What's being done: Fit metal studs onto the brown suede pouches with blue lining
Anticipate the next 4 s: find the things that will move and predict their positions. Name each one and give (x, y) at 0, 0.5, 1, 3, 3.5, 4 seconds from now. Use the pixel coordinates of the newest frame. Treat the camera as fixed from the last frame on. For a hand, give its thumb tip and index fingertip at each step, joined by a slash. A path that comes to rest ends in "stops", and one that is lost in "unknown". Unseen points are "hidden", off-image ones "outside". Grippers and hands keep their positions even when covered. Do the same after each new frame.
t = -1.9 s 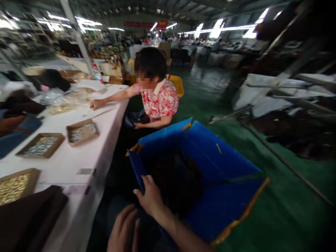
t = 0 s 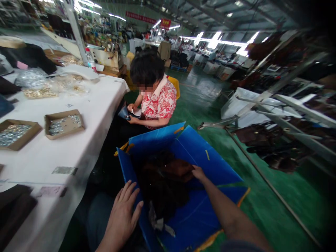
reddish-brown suede pouch: (176, 170) (166, 167) (153, 162) hidden hidden hidden

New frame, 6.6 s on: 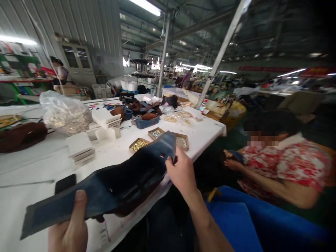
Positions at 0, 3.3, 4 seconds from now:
dark brown suede pouch with blue lining: (123, 185) (134, 191) (125, 192)
left hand: (84, 193)/(90, 201) (95, 196)/(108, 203) (77, 208)/(91, 197)
right hand: (170, 156)/(169, 155) (159, 171)/(161, 166) (105, 197)/(106, 189)

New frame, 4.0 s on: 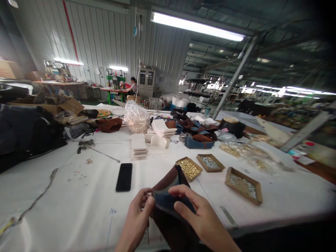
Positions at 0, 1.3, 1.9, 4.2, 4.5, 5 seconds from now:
dark brown suede pouch with blue lining: (172, 206) (174, 202) (172, 204) (175, 200) (178, 205) (184, 219)
left hand: (153, 195)/(153, 192) (144, 207)/(150, 183) (156, 183)/(154, 188) (141, 202)/(142, 199) (145, 196)/(148, 194) (148, 199)/(132, 187)
right hand: (179, 202)/(174, 194) (157, 218)/(151, 193) (158, 224)/(160, 200) (211, 192)/(214, 194) (214, 206)/(215, 205) (208, 210)/(212, 210)

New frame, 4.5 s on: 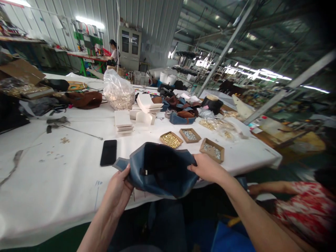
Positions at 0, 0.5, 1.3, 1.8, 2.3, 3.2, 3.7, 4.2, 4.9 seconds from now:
dark brown suede pouch with blue lining: (161, 170) (165, 180) (171, 176) (158, 172) (163, 165) (158, 160) (158, 159) (158, 157) (165, 161)
white padding sheet: (122, 118) (122, 118) (122, 118) (122, 118) (122, 118) (122, 118) (122, 118) (124, 114) (127, 108)
left hand: (130, 167)/(133, 165) (132, 169)/(116, 160) (161, 172)/(152, 176) (161, 179)/(147, 180) (174, 188)/(156, 180) (168, 187)/(149, 176) (170, 185)/(152, 175) (171, 181)/(153, 173) (177, 186)/(155, 175)
right hand: (190, 168)/(192, 166) (186, 171)/(189, 171) (189, 166)/(183, 149) (171, 166)/(162, 146) (129, 126)/(128, 125) (126, 122)/(127, 124) (124, 123)/(126, 125) unknown

